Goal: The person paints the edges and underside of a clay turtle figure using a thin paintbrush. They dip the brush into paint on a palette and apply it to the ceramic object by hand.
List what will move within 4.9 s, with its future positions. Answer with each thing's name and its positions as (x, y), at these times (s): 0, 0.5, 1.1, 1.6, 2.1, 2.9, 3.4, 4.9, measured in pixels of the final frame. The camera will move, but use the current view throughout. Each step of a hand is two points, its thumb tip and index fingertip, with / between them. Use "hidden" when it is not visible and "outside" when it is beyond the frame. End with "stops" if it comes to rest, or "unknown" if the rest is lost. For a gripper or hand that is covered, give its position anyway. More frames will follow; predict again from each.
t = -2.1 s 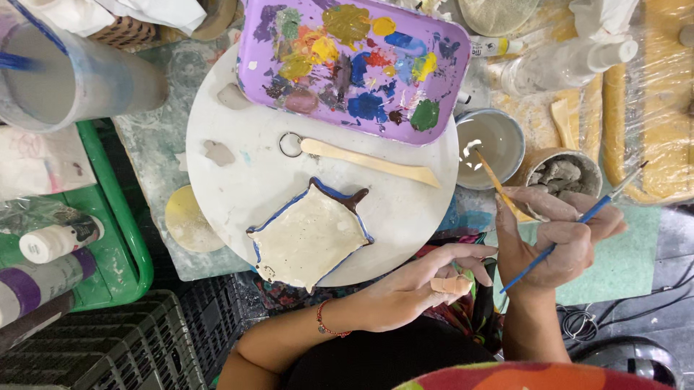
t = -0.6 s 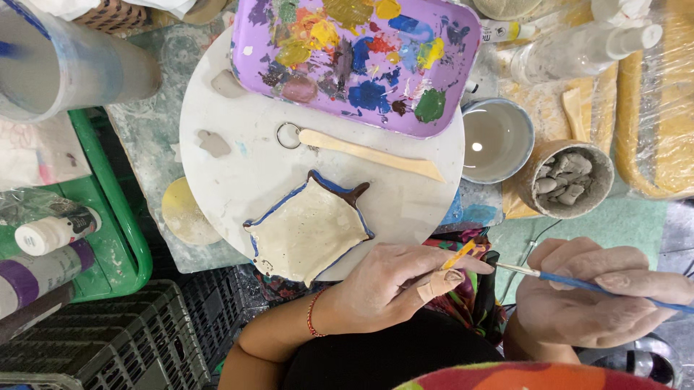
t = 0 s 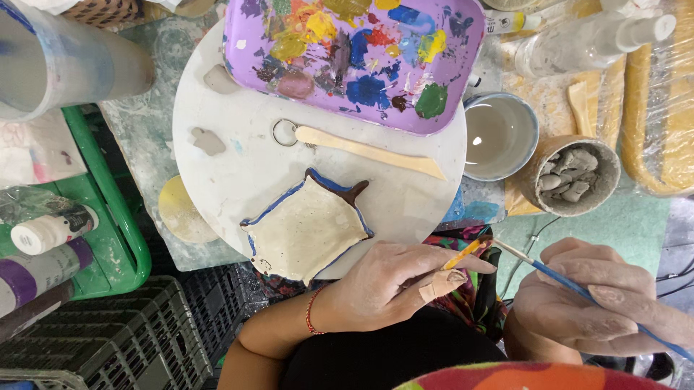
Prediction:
thin blue paintbrush: (591, 297) (592, 295) (594, 299) (589, 296) (592, 306) (589, 296) (589, 286) (572, 312)
left hand: (459, 284)/(483, 268) (457, 283)/(480, 266) (459, 280)/(484, 263) (457, 276)/(483, 261) (460, 287)/(479, 259) (462, 287)/(479, 261) (452, 266)/(484, 258) (454, 266)/(483, 257)
right hand: (620, 312)/(622, 277) (632, 309)/(664, 282) (634, 325)/(662, 283) (617, 304)/(664, 291) (612, 329)/(642, 305) (607, 298)/(646, 291) (603, 290)/(643, 299) (608, 342)/(588, 285)

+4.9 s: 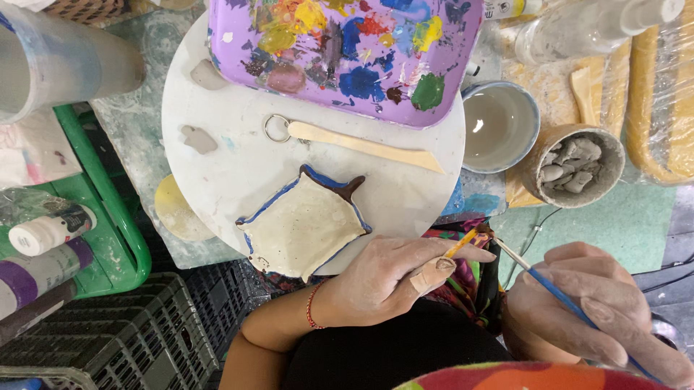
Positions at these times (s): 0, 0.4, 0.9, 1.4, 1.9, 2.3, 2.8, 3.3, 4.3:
thin blue paintbrush: (575, 310) (577, 307) (589, 299) (589, 302) (590, 295) (612, 293) (479, 278) (458, 265) (443, 265)
yellow paintbrush: (453, 249) (453, 249) (453, 249) (455, 250) (451, 248) (452, 253) (181, 193) (201, 194) (200, 195)
left hand: (451, 267)/(482, 255) (452, 266)/(478, 256) (448, 266)/(482, 256) (448, 270)/(482, 258) (449, 268)/(480, 252) (441, 279)/(466, 272) (190, 209)/(217, 218) (237, 180)/(225, 207) (240, 179)/(224, 210)
right hand: (611, 341)/(591, 282) (608, 325)/(638, 291) (620, 314)/(627, 274) (626, 321)/(628, 277) (615, 303)/(649, 271) (599, 280)/(653, 312) (447, 267)/(465, 234) (439, 246)/(453, 233) (426, 256)/(443, 233)

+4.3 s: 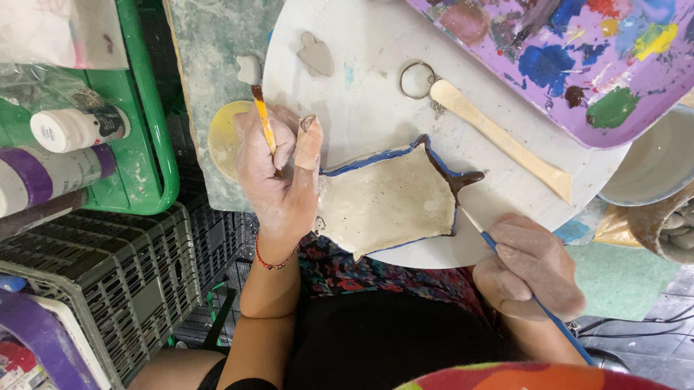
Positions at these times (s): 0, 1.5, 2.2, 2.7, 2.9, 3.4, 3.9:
thin blue paintbrush: (529, 290) (532, 283) (537, 289) (545, 295) (549, 294) (556, 301) (564, 299)
right hand: (514, 276)/(533, 255) (518, 267)/(535, 247) (529, 285)/(543, 256) (528, 281)/(545, 256) (538, 281)/(541, 243) (531, 287)/(541, 254) (533, 275)/(545, 250)

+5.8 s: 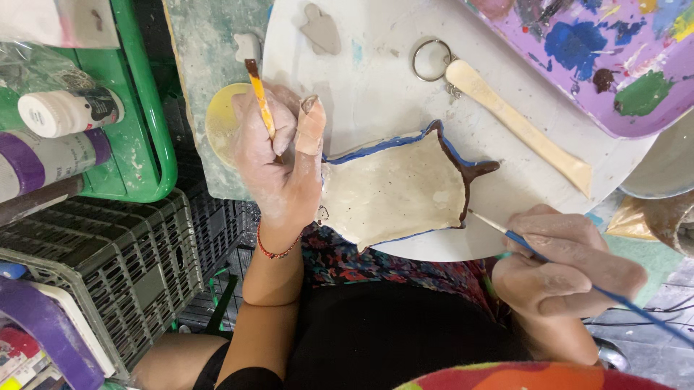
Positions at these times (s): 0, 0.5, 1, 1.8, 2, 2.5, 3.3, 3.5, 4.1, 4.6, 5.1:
thin blue paintbrush: (583, 282) (573, 237) (570, 236) (574, 237) (569, 239) (570, 232) (571, 224) (570, 223) (573, 246) (572, 288) (569, 292)
yellow paintbrush: (266, 109) (273, 114) (273, 113) (273, 111) (274, 111) (274, 111) (272, 111) (272, 110) (273, 111) (283, 154) (246, 161)
left hand: (321, 108)/(294, 147) (319, 106)/(304, 126) (322, 106)/(304, 131) (322, 106)/(306, 129) (323, 105)/(309, 123) (324, 105)/(308, 118) (321, 105)/(307, 116) (323, 107)/(304, 101) (321, 105)/(307, 119) (326, 140)/(309, 142) (300, 143)/(283, 180)
right hand: (575, 269)/(571, 234) (538, 239)/(539, 208) (530, 238)/(530, 204) (549, 235)/(555, 205) (530, 238)/(528, 213) (540, 230)/(542, 198) (547, 218)/(551, 193) (553, 212)/(556, 193) (586, 245)/(578, 204) (548, 260)/(577, 250) (555, 266)/(577, 256)

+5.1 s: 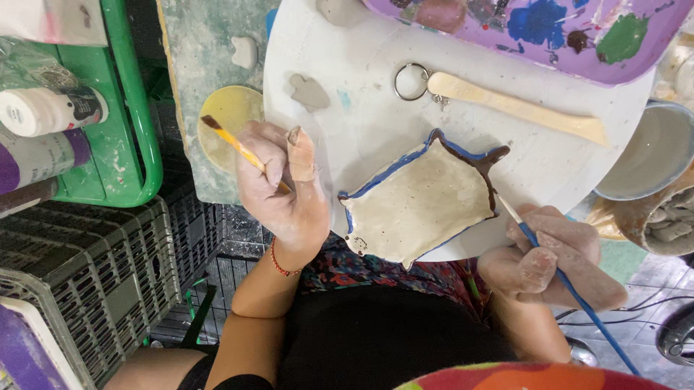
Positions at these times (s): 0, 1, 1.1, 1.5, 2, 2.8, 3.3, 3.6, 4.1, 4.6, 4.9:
thin blue paintbrush: (564, 280) (558, 277) (558, 278) (560, 280) (563, 286) (560, 289) (582, 288) (579, 291) (529, 295) stops
yellow paintbrush: (246, 154) (247, 150) (247, 151) (246, 149) (247, 148) (246, 146) (246, 142) (245, 112) (241, 105) stops
left hand: (301, 136)/(283, 174) (303, 133)/(286, 174) (305, 134)/(285, 170) (305, 134)/(286, 172) (305, 133)/(286, 172) (302, 129)/(285, 170) (302, 125)/(285, 165) (299, 105)/(279, 146) (297, 97)/(277, 138) stops
right hand: (550, 254)/(570, 245) (537, 243)/(562, 240) (538, 244)/(559, 240) (538, 243)/(560, 241) (557, 264)/(567, 253) (547, 259)/(561, 249) (578, 262)/(580, 248) (576, 272)/(617, 246) (512, 257)/(585, 303) (506, 264)/(566, 277) (514, 278)/(578, 285)

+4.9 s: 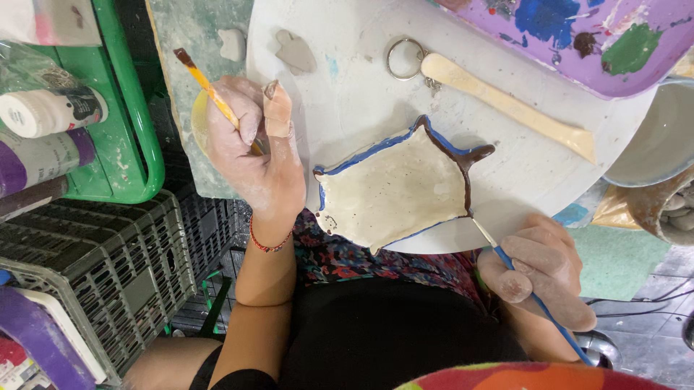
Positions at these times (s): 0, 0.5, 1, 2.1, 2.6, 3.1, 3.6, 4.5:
thin blue paintbrush: (531, 292) (528, 292) (528, 291) (635, 286) (585, 315) (580, 313) (574, 307) (580, 287)
yellow paintbrush: (219, 101) (216, 100) (218, 98) (379, 239) (423, 244) (425, 244) (427, 243) (256, 111)
left hand: (278, 90)/(260, 135) (275, 90)/(258, 135) (278, 91)/(259, 134) (383, 256)/(366, 254) (415, 267)/(398, 257) (417, 266)/(397, 254) (418, 269)/(401, 250) (318, 113)/(285, 128)
right hand: (516, 274)/(583, 284) (509, 267)/(591, 298) (512, 271)/(586, 293) (640, 287)/(647, 257) (579, 308)/(593, 280) (564, 299)/(586, 276) (584, 298)/(665, 297) (541, 266)/(567, 245)

